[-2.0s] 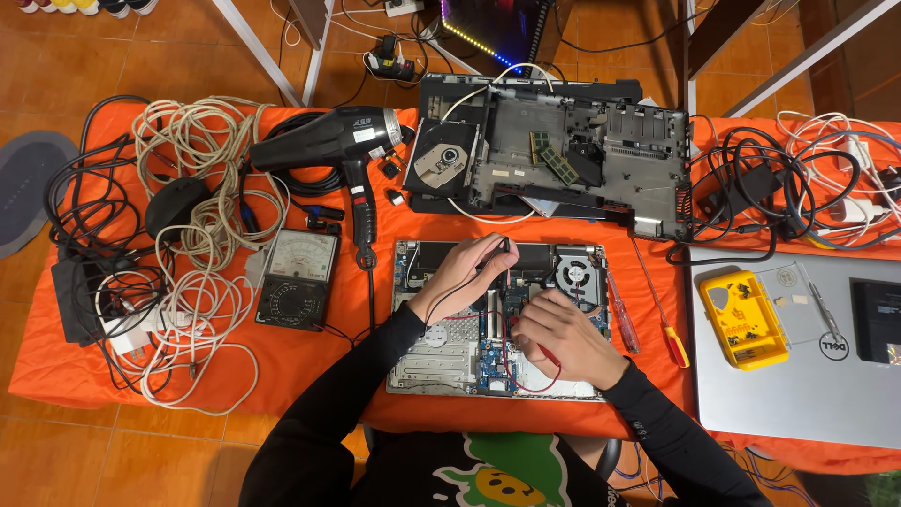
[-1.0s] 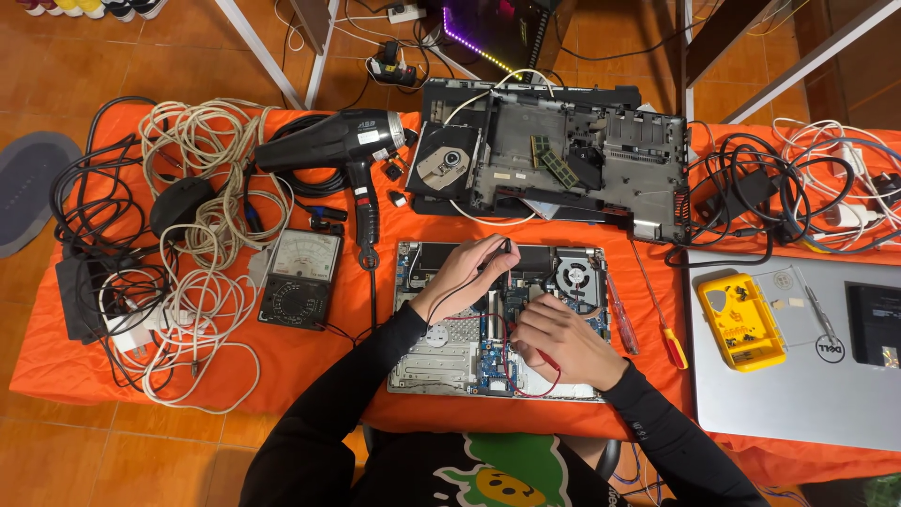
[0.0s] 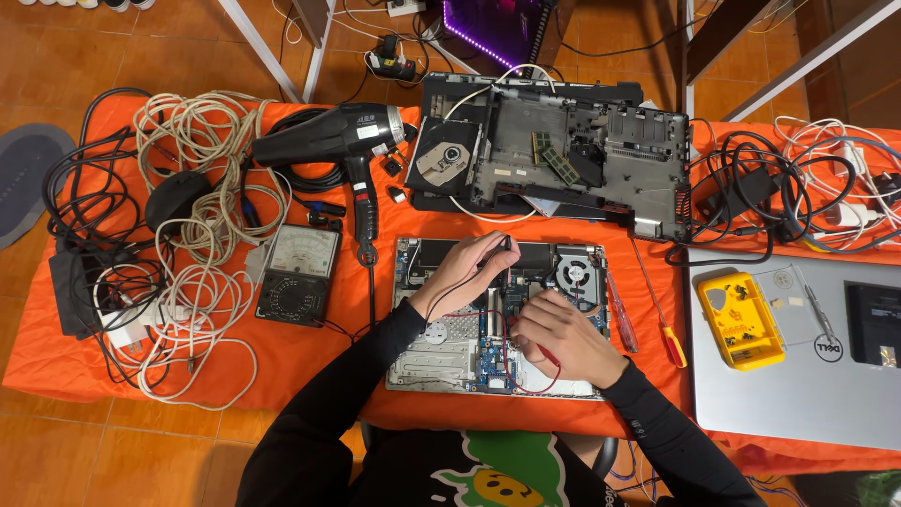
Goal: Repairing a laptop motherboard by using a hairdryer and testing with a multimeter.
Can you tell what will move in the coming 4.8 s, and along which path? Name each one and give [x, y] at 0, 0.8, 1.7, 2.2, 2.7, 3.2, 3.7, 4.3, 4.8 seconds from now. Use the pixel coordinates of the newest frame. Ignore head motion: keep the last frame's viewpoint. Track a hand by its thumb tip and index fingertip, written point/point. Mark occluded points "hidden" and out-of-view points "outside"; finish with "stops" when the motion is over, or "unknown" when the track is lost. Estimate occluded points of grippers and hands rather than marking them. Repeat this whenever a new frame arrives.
black multimeter probe: [507, 244] [507, 243] [499, 257] [501, 263] [492, 262] [489, 258] [489, 254] [494, 265] [501, 276]
red multimeter probe: [539, 348] [540, 348] [547, 340] [540, 344] [526, 357] [528, 362] stops
left hand: [516, 256]/[510, 256] [514, 256]/[509, 255] [508, 268]/[506, 267] [509, 274]/[506, 270] [504, 275]/[499, 270] [499, 269]/[496, 266] [499, 265]/[496, 260] [502, 275]/[499, 270] [506, 287]/[509, 274]
right hand: [530, 341]/[522, 334] [529, 344]/[523, 339] [524, 340]/[521, 342] [520, 339]/[513, 342] [512, 351]/[505, 348] [515, 355]/[507, 352] [519, 363]/[507, 356] stops

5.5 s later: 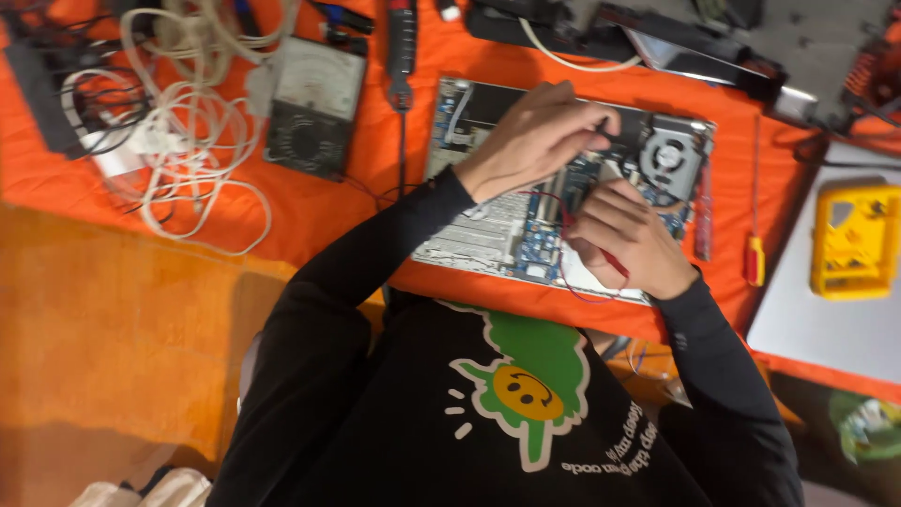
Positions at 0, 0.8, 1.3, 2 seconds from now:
black multimeter probe: [601, 128] [599, 128] [599, 126] [599, 106]
left hand: [602, 141]/[611, 127] [599, 144]/[607, 129] [605, 147]/[606, 128] [597, 126]/[601, 102]

